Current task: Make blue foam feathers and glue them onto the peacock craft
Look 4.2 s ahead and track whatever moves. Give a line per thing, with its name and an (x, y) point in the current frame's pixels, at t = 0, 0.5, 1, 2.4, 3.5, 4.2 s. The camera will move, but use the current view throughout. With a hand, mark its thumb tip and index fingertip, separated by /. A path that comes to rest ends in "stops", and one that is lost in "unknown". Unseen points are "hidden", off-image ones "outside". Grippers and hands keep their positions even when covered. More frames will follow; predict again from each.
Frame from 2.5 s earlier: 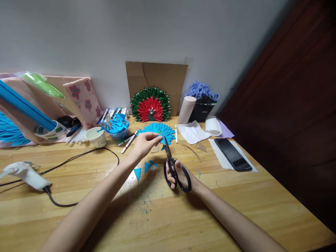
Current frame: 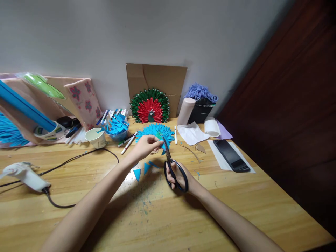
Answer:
black-handled scissors: (172, 165) (171, 165) (171, 165) (188, 152) (186, 148) (172, 163)
small blue foam triangle: (163, 146) (160, 146) (145, 167) (141, 179) stops
blue foam sheet piece: hidden hidden (153, 151) (172, 148) (164, 157) (150, 134)
left hand: (165, 142)/(161, 147) (165, 142)/(160, 146) (148, 164)/(144, 163) (168, 152)/(166, 142) (171, 160)/(167, 158) (156, 134)/(153, 136)
right hand: (173, 163)/(166, 171) (169, 164)/(165, 169) (170, 164)/(168, 173) (173, 152)/(178, 152) (174, 153)/(178, 151) (180, 160)/(167, 171)

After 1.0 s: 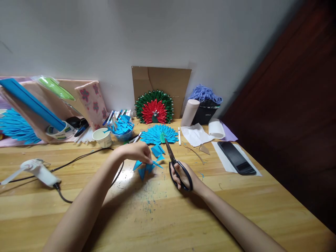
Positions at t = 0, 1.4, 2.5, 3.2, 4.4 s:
black-handled scissors: (175, 165) (193, 153) (191, 149) (177, 163) (177, 163)
small blue foam triangle: (150, 167) (146, 178) stops
blue foam sheet piece: (158, 150) (177, 148) (169, 157) (155, 135) (161, 139)
left hand: (153, 163)/(149, 163) (173, 152)/(170, 143) (175, 160)/(171, 158) (161, 135)/(158, 136) (169, 143)/(165, 144)
right hand: (175, 164)/(172, 173) (177, 152)/(183, 153) (179, 154)/(183, 152) (185, 160)/(171, 171) (185, 162)/(173, 171)

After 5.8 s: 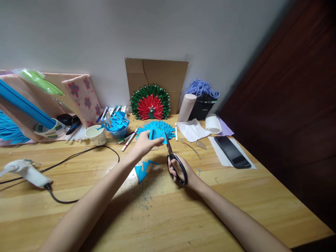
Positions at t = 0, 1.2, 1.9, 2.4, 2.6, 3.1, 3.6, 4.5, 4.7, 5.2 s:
blue foam sheet piece: (158, 136) (159, 130) (164, 131) (164, 132) (164, 131) (163, 131) (164, 133) (166, 137) stops
left hand: (166, 139)/(161, 139) (162, 132)/(156, 140) (163, 134)/(158, 138) (163, 134)/(158, 139) (162, 133)/(159, 138) (160, 132)/(159, 138) (162, 132)/(162, 137) (164, 135)/(160, 140) stops
right hand: (172, 160)/(168, 164) (173, 160)/(167, 166) (179, 158)/(166, 169) (177, 159)/(168, 169) (176, 160)/(168, 168) (177, 160)/(168, 169) (173, 161)/(168, 167) (179, 159)/(167, 168) (178, 159)/(167, 168) (176, 160)/(168, 167)

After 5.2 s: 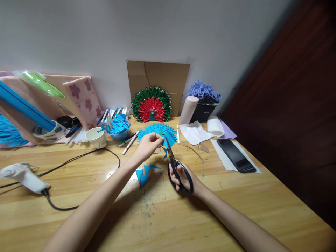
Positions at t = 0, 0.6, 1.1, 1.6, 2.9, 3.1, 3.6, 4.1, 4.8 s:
black-handled scissors: (175, 165) (175, 165) (175, 164) (183, 155) (177, 161) stops
blue foam sheet piece: (170, 141) (170, 142) (166, 150) (168, 153) (167, 138) stops
left hand: (166, 138)/(163, 143) (167, 140)/(164, 145) (164, 142)/(162, 146) (156, 150)/(155, 148) (169, 141)/(162, 140) (170, 143)/(162, 142) (168, 142)/(162, 142) (168, 142)/(163, 145) (168, 141)/(162, 145)
right hand: (180, 165)/(171, 172) (178, 166)/(171, 172) (175, 164)/(171, 170) (185, 151)/(178, 162) (187, 155)/(167, 170) (187, 156)/(168, 170) (188, 158)/(172, 171) (188, 159)/(171, 171) (183, 162)/(172, 171)

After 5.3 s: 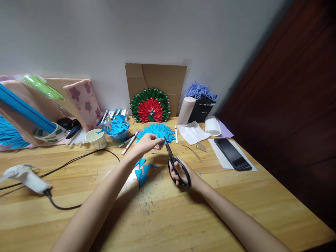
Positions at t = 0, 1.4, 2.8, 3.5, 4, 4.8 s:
blue foam sheet piece: (164, 139) (167, 145) (162, 135) (165, 137) (164, 138) (167, 138)
left hand: (166, 140)/(161, 145) (172, 145)/(159, 146) (161, 130)/(157, 138) (164, 132)/(159, 142) (162, 131)/(159, 141) (167, 134)/(163, 142)

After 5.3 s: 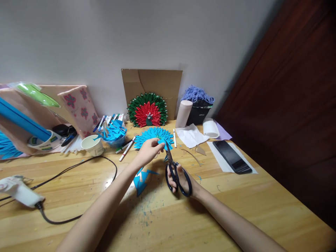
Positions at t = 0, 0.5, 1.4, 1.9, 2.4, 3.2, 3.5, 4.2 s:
black-handled scissors: (173, 167) (173, 167) (174, 167) (174, 166) (181, 160) (183, 158) (181, 160) (184, 160)
blue foam sheet piece: (165, 146) (165, 145) (167, 150) (167, 150) (145, 179) hidden hidden hidden
blue foam scraps: (165, 160) (165, 160) (165, 160) (165, 160) (165, 160) (166, 166) (97, 124) hidden
left hand: (165, 144)/(162, 150) (165, 143)/(161, 150) (166, 146)/(163, 153) (167, 146)/(164, 154) (147, 176)/(145, 175) (166, 157)/(168, 160) (107, 119)/(109, 119) (140, 173)/(138, 169)
right hand: (180, 165)/(168, 175) (176, 166)/(168, 175) (182, 164)/(169, 174) (175, 165)/(170, 172) (183, 154)/(175, 166) (187, 152)/(179, 162) (180, 156)/(176, 165) (183, 159)/(188, 161)

